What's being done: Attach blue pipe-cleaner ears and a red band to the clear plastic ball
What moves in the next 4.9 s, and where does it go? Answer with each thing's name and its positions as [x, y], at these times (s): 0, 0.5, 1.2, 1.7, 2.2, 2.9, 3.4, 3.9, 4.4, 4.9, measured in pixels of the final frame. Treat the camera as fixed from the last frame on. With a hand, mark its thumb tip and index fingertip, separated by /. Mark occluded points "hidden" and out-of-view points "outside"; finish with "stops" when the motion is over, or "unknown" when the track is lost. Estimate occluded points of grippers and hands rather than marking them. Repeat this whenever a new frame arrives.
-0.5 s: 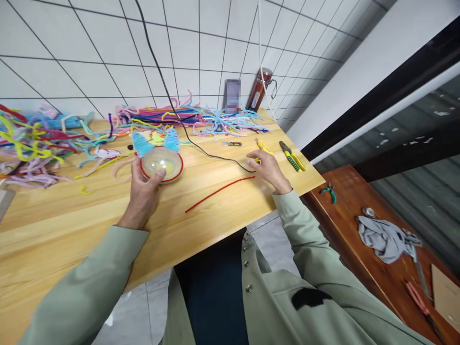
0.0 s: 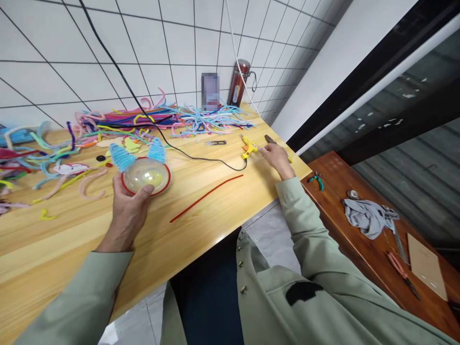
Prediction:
clear plastic ball with blue ears: [146, 176] [146, 178] [141, 175] [135, 173] [138, 175] stops
yellow hot glue gun: [249, 148] [247, 146] [158, 165] [148, 178] [164, 172] [155, 184] stops
left hand: [155, 185]/[133, 169] [157, 185]/[130, 166] [158, 185]/[119, 165] [159, 185]/[116, 163] [161, 185]/[119, 165] [165, 186]/[126, 162] [163, 189]/[131, 162] stops
right hand: [258, 148]/[260, 153] [245, 144]/[249, 148] [162, 187]/[170, 179] [154, 190]/[161, 181] [167, 185]/[174, 182] [166, 193]/[171, 191] stops

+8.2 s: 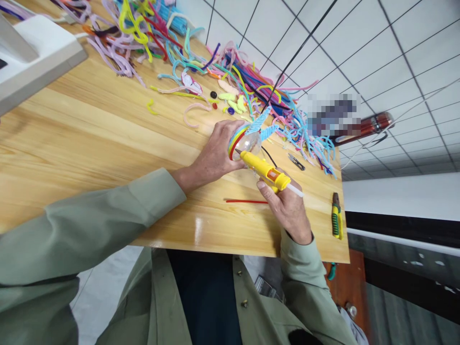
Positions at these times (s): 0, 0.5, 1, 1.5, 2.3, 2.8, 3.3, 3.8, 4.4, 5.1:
clear plastic ball with blue ears: [246, 141] [245, 140] [245, 140] [245, 140] [241, 139] [242, 143] [242, 143] [244, 150] stops
red pipe cleaner: [252, 201] [252, 201] [252, 201] [252, 201] [252, 201] [252, 201] [258, 199] [257, 163] [258, 154] [263, 164]
yellow hot glue gun: [267, 172] [269, 172] [270, 172] [270, 172] [361, 171] [324, 188] stops
left hand: [254, 170]/[249, 125] [253, 170]/[248, 124] [251, 169]/[248, 124] [251, 169]/[247, 123] [247, 168]/[233, 115] [246, 170]/[236, 118] [246, 172]/[239, 122] [251, 177]/[247, 131] stops
right hand: [258, 182]/[259, 186] [259, 181]/[259, 184] [259, 182]/[261, 185] [259, 182]/[259, 183] [365, 175]/[342, 178] [325, 190]/[330, 194] [241, 198]/[238, 203] [259, 166]/[259, 173] [258, 160]/[254, 159] [250, 159]/[253, 167]

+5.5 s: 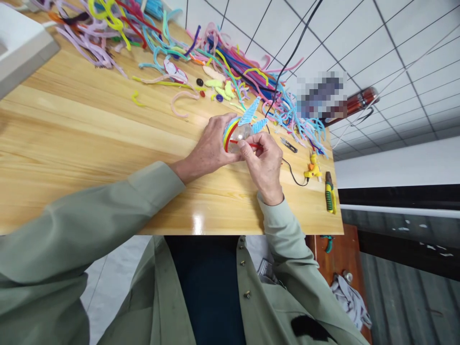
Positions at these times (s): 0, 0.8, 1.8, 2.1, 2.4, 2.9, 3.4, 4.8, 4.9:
left hand: [248, 158]/[240, 116] [243, 160]/[240, 117] [233, 137]/[240, 117] [234, 138]/[241, 117] [233, 137]/[240, 118] [237, 141]/[241, 118] [237, 142]/[239, 118] [247, 135]/[245, 117] [247, 135]/[245, 117]
right hand: [240, 140]/[245, 148] [240, 139]/[245, 147] [241, 140]/[247, 149] [241, 140]/[247, 149] [241, 139]/[247, 149] [242, 139]/[248, 148] [249, 139]/[253, 149] [252, 140]/[259, 150] [253, 140]/[260, 150]

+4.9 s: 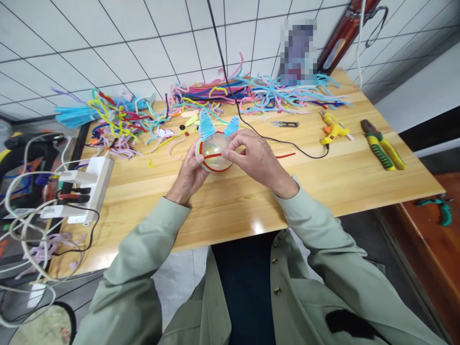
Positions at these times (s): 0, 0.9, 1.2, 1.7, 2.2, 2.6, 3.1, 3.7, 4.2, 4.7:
left hand: [206, 154]/[211, 137] [196, 154]/[210, 141] [194, 156]/[208, 142] [193, 155]/[205, 139] [193, 156]/[204, 139] stops
right hand: [220, 152]/[231, 156] [225, 150]/[236, 154] [225, 151]/[234, 156] [230, 153]/[234, 159] [228, 154]/[232, 159] [228, 155]/[233, 159] [227, 157]/[232, 161] [227, 156]/[232, 160] [227, 157]/[232, 159] [225, 158]/[220, 139]

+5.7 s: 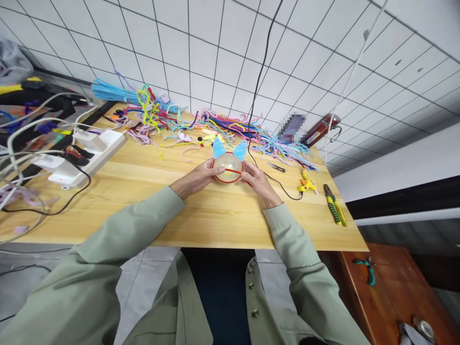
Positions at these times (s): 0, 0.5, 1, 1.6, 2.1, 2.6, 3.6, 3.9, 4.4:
left hand: [225, 169]/[229, 160] [226, 167]/[232, 162] [221, 160]/[232, 160] [218, 156]/[233, 161] [219, 157]/[233, 161] [217, 154]/[233, 162] [221, 163]/[230, 162] [227, 173]/[227, 164] [228, 173]/[226, 161]

